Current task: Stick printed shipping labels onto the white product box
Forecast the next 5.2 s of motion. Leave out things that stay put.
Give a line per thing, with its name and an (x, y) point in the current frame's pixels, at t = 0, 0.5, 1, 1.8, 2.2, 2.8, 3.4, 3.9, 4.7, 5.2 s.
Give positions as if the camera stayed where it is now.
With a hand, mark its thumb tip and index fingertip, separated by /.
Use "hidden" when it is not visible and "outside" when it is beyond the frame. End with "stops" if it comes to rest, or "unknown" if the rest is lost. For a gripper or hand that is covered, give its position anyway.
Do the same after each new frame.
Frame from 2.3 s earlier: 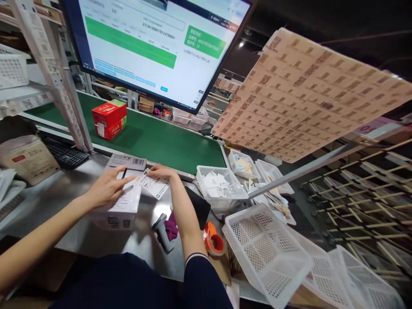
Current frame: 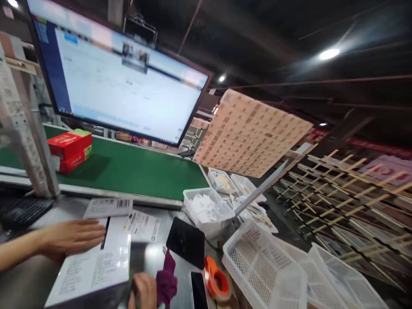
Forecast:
white product box: (93, 256) (100, 245) (106, 236) (98, 250) (100, 252) (96, 257) (94, 255) (95, 255) (99, 255) (96, 257)

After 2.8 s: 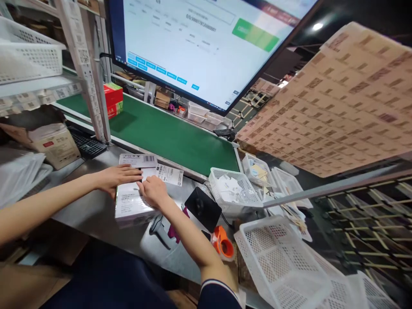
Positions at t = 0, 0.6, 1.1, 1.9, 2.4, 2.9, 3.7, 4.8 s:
white product box: (136, 191) (135, 188) (136, 189) (139, 189) (137, 190) (141, 183) (137, 187) (139, 196)
left hand: (121, 198)/(141, 180) (145, 197)/(147, 187) (161, 191)/(150, 191) (164, 188)/(159, 190) (158, 194)/(158, 191) (156, 190)/(152, 193) (155, 194)/(148, 197) (141, 169)/(141, 154)
right hand: (137, 184)/(143, 187) (157, 198)/(161, 189) (165, 201)/(161, 190) (164, 202)/(164, 189) (164, 201)/(164, 189) (165, 202)/(167, 188) (164, 204)/(160, 188) (173, 196)/(162, 211)

